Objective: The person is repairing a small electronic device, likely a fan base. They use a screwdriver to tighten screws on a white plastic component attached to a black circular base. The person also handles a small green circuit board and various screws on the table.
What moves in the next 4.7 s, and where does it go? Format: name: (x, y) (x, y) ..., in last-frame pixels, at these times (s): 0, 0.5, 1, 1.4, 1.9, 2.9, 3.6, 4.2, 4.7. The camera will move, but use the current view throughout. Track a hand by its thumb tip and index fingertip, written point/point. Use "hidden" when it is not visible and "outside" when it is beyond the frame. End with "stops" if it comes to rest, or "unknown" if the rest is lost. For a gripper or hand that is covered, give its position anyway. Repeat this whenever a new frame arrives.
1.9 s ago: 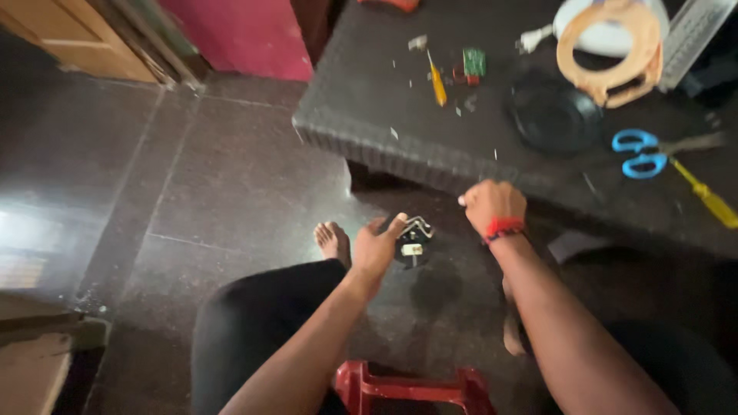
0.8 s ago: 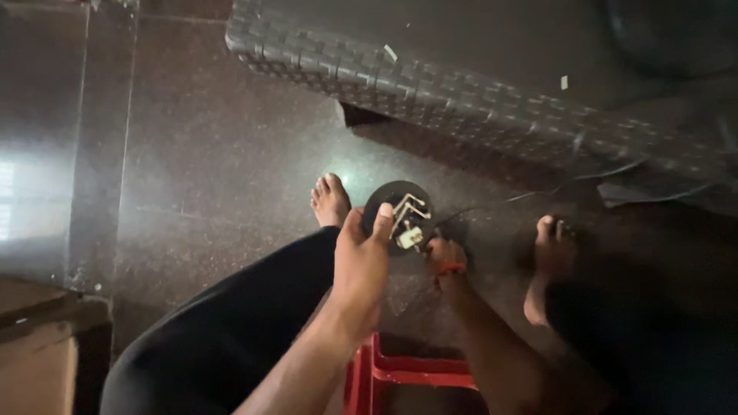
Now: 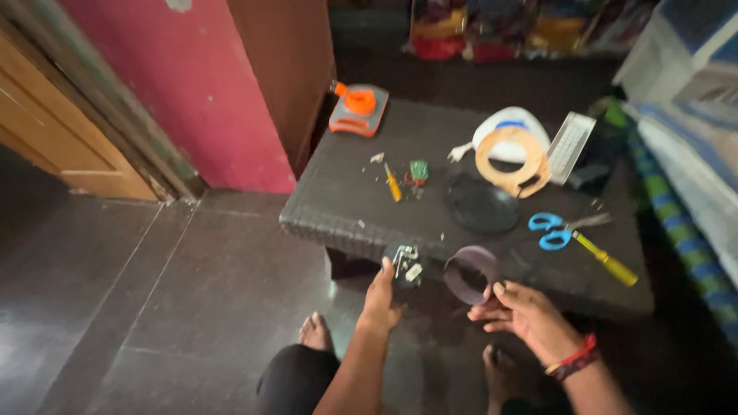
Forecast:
black circular base with white component: (405, 266) (419, 274) (437, 281) (443, 291) (400, 280) (378, 289) (414, 283) (416, 282) (405, 265)
dark purple plastic ring: (472, 276) (459, 263) (442, 305) (456, 319) (467, 280) (398, 286) (421, 282) (421, 282) (407, 261)
left hand: (386, 260)/(402, 260) (395, 266)/(415, 268) (411, 274)/(443, 279) (424, 286)/(444, 291) (381, 268)/(391, 272) (368, 264)/(377, 276) (397, 282)/(396, 259) (399, 279)/(401, 262) (382, 262)/(397, 256)
right hand: (497, 284)/(486, 299) (478, 268)/(466, 277) (449, 272)/(461, 287) (445, 291)/(456, 300) (443, 296)/(477, 258) (399, 321)/(394, 251) (412, 312)/(416, 246) (412, 320)/(414, 249) (433, 272)/(426, 251)

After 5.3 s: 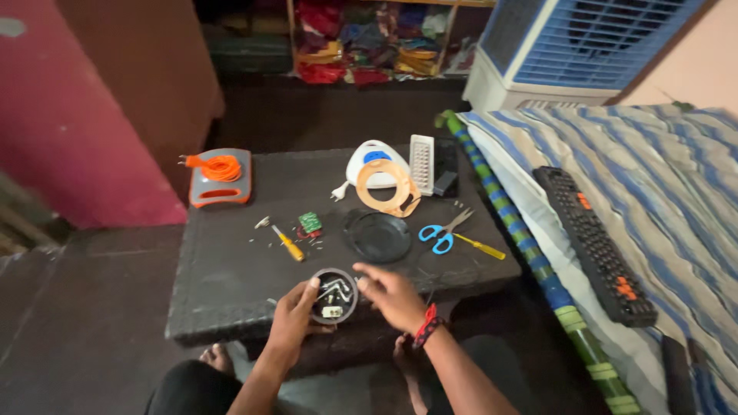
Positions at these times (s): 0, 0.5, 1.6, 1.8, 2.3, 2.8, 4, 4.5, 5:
black circular base with white component: (333, 297) (323, 264) (298, 267) (270, 275) (223, 295) (236, 280) (314, 324) (296, 298) (307, 284)
dark purple plastic ring: (333, 296) (322, 263) (298, 265) (270, 274) (222, 293) (235, 279) (314, 324) (297, 296) (307, 284)
blue-handled scissors: (445, 232) (445, 232) (434, 229) (382, 228) (249, 258) (241, 266) stops
long yellow screwdriver: (480, 246) (469, 251) (465, 247) (412, 245) (255, 260) (261, 263) stops
left hand: (314, 282)/(328, 285) (304, 255)/(318, 262) (274, 257)/(293, 264) (245, 270)/(267, 274) (194, 295)/(217, 289) (209, 274)/(228, 282) (303, 298)/(310, 302) (272, 282)/(296, 278) (281, 284)/(308, 269)
right hand: (364, 284)/(359, 268) (470, 259)/(478, 246) (452, 235)/(448, 235) (402, 234)/(396, 230) (250, 266)/(251, 252) (257, 274)/(261, 249) (330, 307)/(318, 292) (320, 309)/(324, 284) (311, 297)/(328, 255)

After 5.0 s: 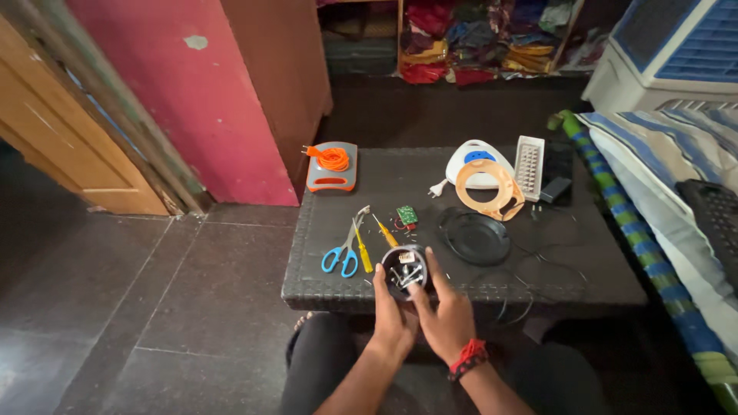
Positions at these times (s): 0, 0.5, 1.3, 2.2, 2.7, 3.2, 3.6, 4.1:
black circular base with white component: (405, 272) (401, 301) (403, 291) (391, 287) (399, 304) (379, 284) (399, 294) (375, 283)
dark purple plastic ring: (405, 272) (401, 302) (403, 292) (391, 287) (399, 304) (379, 284) (399, 295) (379, 283)
left hand: (378, 269)/(403, 259) (394, 274)/(393, 284) (385, 262)/(396, 275) (367, 259)/(383, 264) (402, 275)/(397, 279) (352, 270)/(378, 266) (383, 266)/(395, 264) (355, 254)/(375, 256)
right hand: (411, 284)/(429, 247) (415, 302)/(404, 268) (424, 294)/(416, 269) (403, 294)/(403, 262) (414, 290)/(405, 272) (383, 298)/(397, 257) (415, 292)/(407, 261) (407, 289)/(400, 265)

